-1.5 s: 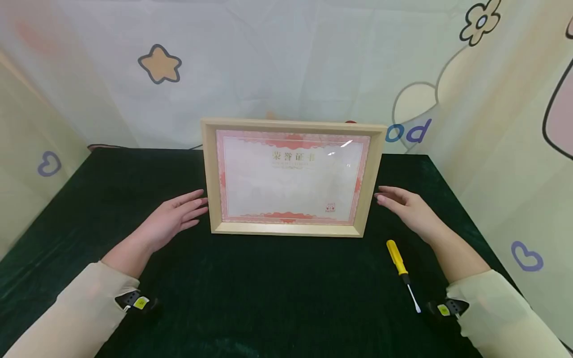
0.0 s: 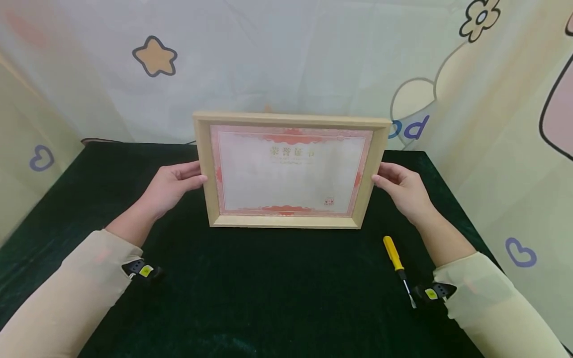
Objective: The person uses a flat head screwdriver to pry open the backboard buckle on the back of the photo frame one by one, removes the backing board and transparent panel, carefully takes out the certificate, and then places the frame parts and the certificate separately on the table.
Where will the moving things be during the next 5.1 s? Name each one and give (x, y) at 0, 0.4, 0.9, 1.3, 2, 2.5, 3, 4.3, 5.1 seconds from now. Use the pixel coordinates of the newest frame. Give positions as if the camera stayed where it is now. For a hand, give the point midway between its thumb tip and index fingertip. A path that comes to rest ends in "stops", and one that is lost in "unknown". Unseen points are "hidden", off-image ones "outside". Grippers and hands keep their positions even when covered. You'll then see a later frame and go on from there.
wooden photo frame: (288, 172) (289, 173) (290, 176) (285, 178) (284, 181) (286, 183) (285, 186) (288, 212) (287, 222)
left hand: (217, 171) (217, 173) (216, 181) (210, 181) (197, 177) (200, 179) (198, 184) (202, 201) (207, 212)
right hand: (370, 170) (372, 172) (374, 174) (373, 179) (379, 178) (380, 178) (381, 181) (379, 205) (370, 221)

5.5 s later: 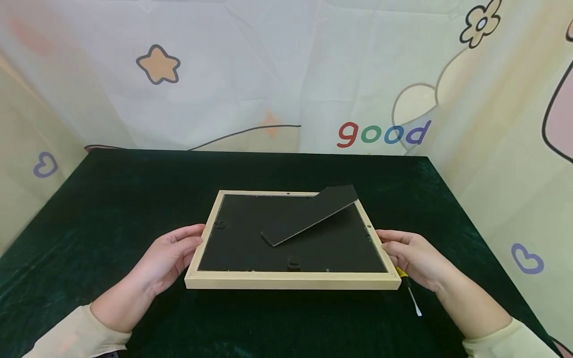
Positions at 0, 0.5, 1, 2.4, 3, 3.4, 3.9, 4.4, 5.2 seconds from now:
wooden photo frame: (291, 235) (290, 243) (289, 246) stops
yellow-handled flat head screwdriver: (405, 277) (405, 277) (405, 277) (405, 277) (394, 268) (351, 235) (308, 225) (279, 241) (248, 226)
left hand: (213, 227) (215, 236) (216, 239) (224, 257) (224, 259) (224, 260) (224, 260) (224, 258) (228, 242)
right hand: (374, 233) (370, 240) (366, 247) (353, 232) (388, 242) (371, 226) (332, 231) (301, 248) (261, 233)

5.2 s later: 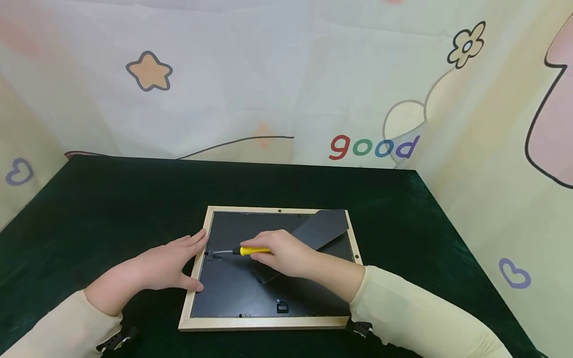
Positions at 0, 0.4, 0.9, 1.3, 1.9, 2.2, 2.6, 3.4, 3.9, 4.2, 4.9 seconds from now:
yellow-handled flat head screwdriver: (244, 251) (240, 253) (236, 252) (234, 254) (232, 247) (227, 243) (218, 245) hidden hidden hidden (212, 250)
right hand: (252, 248) (250, 250) (247, 252) (245, 251) (239, 244) (232, 241) (207, 217) (175, 209) (162, 210) (161, 210) (215, 250)

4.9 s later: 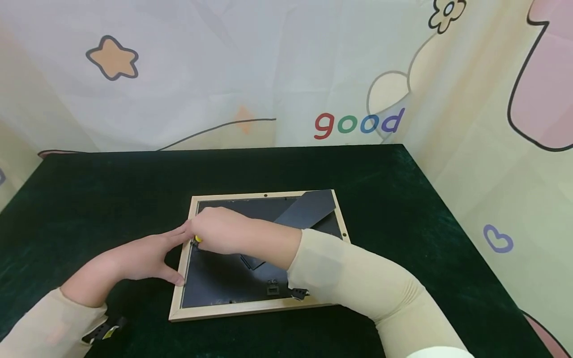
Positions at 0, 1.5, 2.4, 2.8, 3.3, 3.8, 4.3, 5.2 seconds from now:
yellow-handled flat head screwdriver: (197, 240) (302, 209) (296, 204) (292, 195) (288, 190) (287, 181) stops
right hand: (202, 239) (300, 213) (298, 208) (293, 188) (273, 163) (268, 148) (268, 144) (282, 159)

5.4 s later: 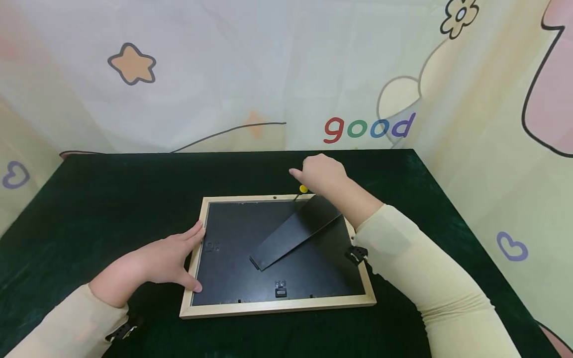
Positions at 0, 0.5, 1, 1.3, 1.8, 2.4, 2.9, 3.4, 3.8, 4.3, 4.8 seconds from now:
yellow-handled flat head screwdriver: (304, 189) (315, 194) (311, 191) (298, 201) (271, 235) (251, 254) (248, 260) (238, 261) (239, 260) (242, 263) (239, 268)
right hand: (303, 181) (317, 190) (317, 187) (307, 190) (278, 212) (255, 229) (251, 234) (238, 239) (239, 238) (243, 242) (239, 251)

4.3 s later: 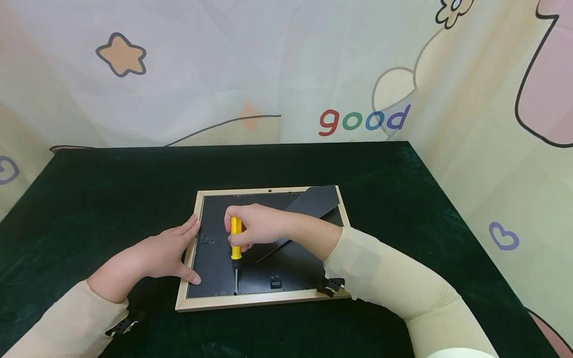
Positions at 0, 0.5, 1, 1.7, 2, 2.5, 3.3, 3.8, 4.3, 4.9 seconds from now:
yellow-handled flat head screwdriver: (236, 256) (233, 260) (229, 266) (235, 267) (235, 265) (244, 263) (303, 247) (310, 251) (305, 250) (312, 261)
right hand: (237, 235) (233, 244) (225, 259) (235, 256) (235, 254) (239, 254) (294, 224) (298, 225) (299, 228) (305, 250)

